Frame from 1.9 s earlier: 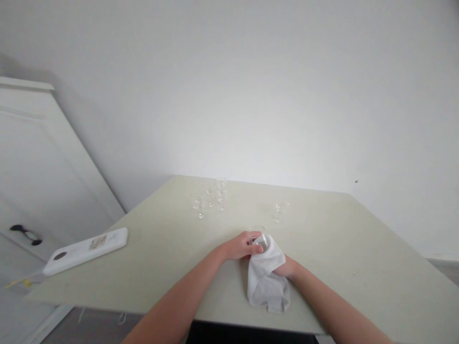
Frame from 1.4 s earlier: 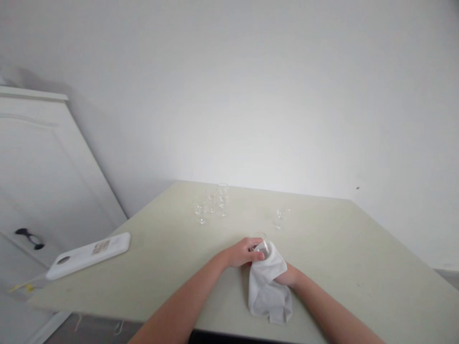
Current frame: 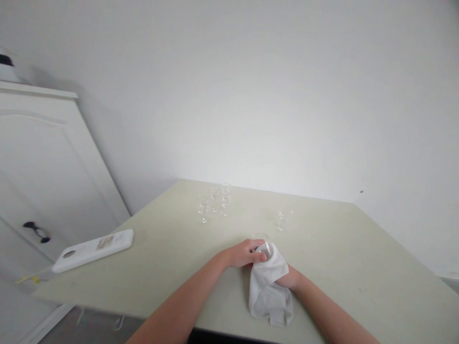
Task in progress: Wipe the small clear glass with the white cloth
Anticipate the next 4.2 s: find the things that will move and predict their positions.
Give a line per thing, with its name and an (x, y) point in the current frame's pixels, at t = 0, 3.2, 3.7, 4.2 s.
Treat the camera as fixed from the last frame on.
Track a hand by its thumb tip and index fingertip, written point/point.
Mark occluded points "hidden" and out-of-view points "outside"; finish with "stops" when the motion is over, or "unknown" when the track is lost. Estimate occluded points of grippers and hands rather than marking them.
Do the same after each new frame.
left hand: (267, 259)/(266, 259) (263, 248)/(266, 242) (265, 251)/(265, 243) (266, 257)/(264, 246)
right hand: (258, 270)/(252, 251) (259, 259)/(248, 252) (258, 259)/(249, 246) (255, 263)/(250, 249)

